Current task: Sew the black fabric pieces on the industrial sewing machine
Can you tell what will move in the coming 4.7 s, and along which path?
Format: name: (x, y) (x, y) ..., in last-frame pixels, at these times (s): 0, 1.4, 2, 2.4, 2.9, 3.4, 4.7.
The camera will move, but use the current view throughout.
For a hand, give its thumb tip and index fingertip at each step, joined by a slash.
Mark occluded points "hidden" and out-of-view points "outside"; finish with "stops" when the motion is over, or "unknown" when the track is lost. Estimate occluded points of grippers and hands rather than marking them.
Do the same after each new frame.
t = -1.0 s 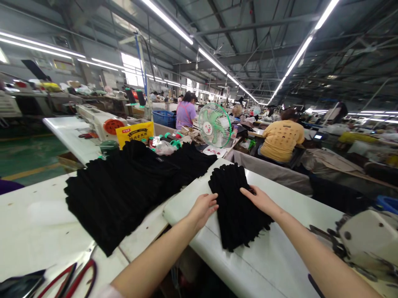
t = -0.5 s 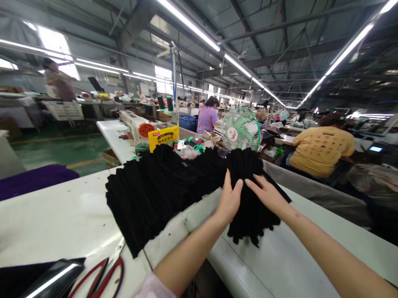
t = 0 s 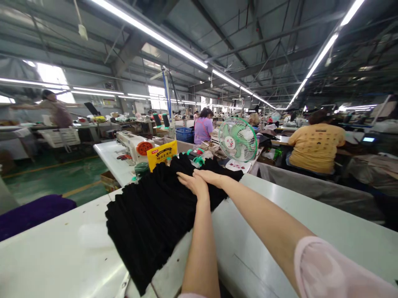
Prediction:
stack of black fabric pieces: (188, 171) (200, 172) (196, 173) (197, 174) (200, 159) (172, 179) (188, 181)
left hand: (193, 172)/(176, 169) (189, 185)/(207, 173) (191, 174)/(197, 171) (184, 173)/(199, 170) (185, 161)/(193, 158) (177, 164)/(186, 156) (185, 163)/(179, 156)

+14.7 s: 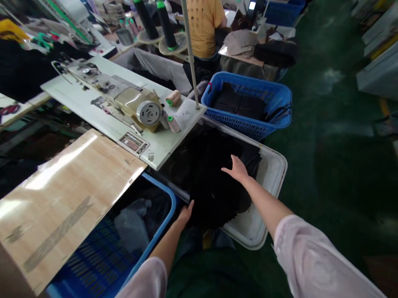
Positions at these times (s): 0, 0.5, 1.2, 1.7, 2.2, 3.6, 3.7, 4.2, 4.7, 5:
thick stack of black fabric pieces: (213, 192) (210, 197) (218, 197) (222, 196) (235, 198) (60, 171) stops
left hand: (195, 204)/(192, 203) (200, 204)/(195, 206) (204, 199)/(202, 200) (207, 200)/(206, 200) (239, 212)/(223, 191) (49, 201)/(41, 203) (55, 206)/(42, 208) (175, 219)/(171, 208) (186, 205)/(183, 191) (206, 192)/(205, 174)
right hand: (223, 169)/(232, 155) (221, 199)/(217, 179) (228, 178)/(223, 166) (233, 188)/(230, 176) (241, 199)/(239, 186) (30, 203)/(32, 190) (61, 202)/(60, 195) (207, 203)/(209, 201) (208, 188)/(208, 188) (223, 186)/(222, 185)

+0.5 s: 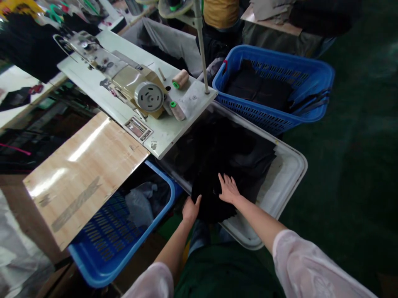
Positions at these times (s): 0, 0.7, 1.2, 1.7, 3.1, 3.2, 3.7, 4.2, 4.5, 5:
thick stack of black fabric pieces: (211, 190) (220, 191) (224, 191) (236, 197) (72, 150) stops
left hand: (200, 197)/(195, 198) (204, 193)/(202, 192) (207, 194)/(206, 193) (238, 216)/(224, 189) (62, 177)/(58, 177) (67, 182)/(57, 182) (172, 209)/(170, 197) (183, 198)/(181, 184) (203, 190)/(205, 171) (192, 181)/(197, 174)
right hand: (221, 195)/(220, 174) (232, 175)/(229, 161) (236, 186)/(235, 174) (243, 200)/(242, 186) (42, 180)/(44, 167) (66, 182)/(66, 175) (207, 196)/(210, 194) (209, 182)/(209, 182) (223, 188)/(222, 186) (215, 176)/(205, 181)

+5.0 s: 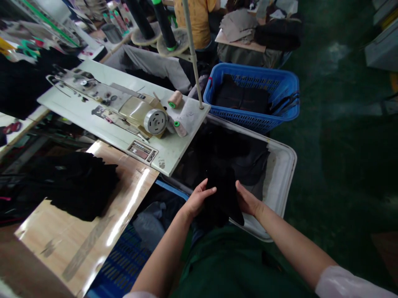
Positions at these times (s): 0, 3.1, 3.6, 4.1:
small bundle of black fabric pieces: (223, 197) hidden (84, 206) (84, 206)
bunch of black fabric pieces: (230, 146) (230, 146) (226, 148) (213, 144)
right hand: (233, 180)/(224, 187) (218, 145)/(218, 140) (221, 144)/(221, 142) (206, 141)/(207, 138)

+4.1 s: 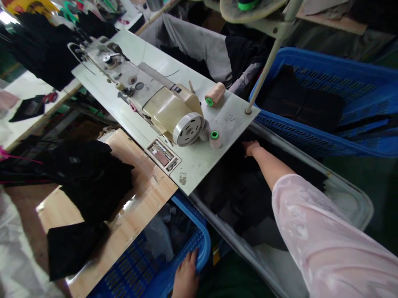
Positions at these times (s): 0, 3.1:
small bundle of black fabric pieces: (75, 247) (51, 261)
bunch of black fabric pieces: (249, 157) (147, 137)
right hand: (241, 152)/(242, 148) outside

